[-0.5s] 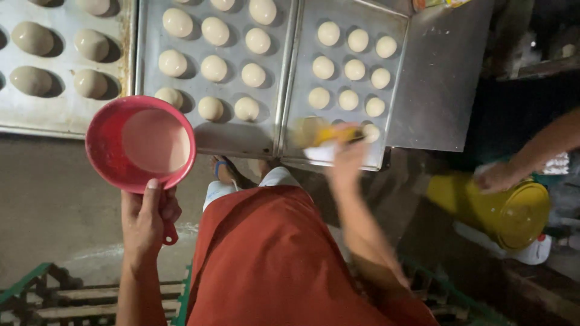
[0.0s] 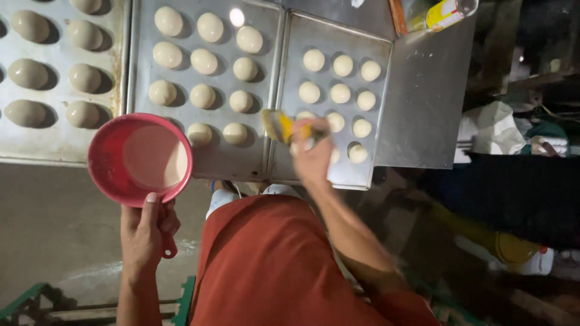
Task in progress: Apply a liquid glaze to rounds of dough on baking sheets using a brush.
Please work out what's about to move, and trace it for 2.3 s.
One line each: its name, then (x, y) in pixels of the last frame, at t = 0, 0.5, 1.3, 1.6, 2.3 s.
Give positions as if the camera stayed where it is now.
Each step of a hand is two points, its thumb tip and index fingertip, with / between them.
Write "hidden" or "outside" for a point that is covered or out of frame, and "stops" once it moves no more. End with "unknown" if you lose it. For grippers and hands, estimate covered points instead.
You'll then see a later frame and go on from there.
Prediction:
red plastic scoop with handle: (140, 162) (143, 159) (129, 160) (125, 164) (180, 132)
wide yellow-handled brush: (290, 129) (304, 108) (310, 61) (400, 61) (364, 110)
left hand: (154, 194)/(155, 191) (155, 192)/(156, 188) (143, 194)/(149, 195) (142, 198)/(143, 194) (179, 166)/(179, 163)
right hand: (315, 129)/(321, 127) (308, 115)/(310, 108) (329, 65)/(335, 65) (393, 69)/(397, 67) (407, 134)/(396, 130)

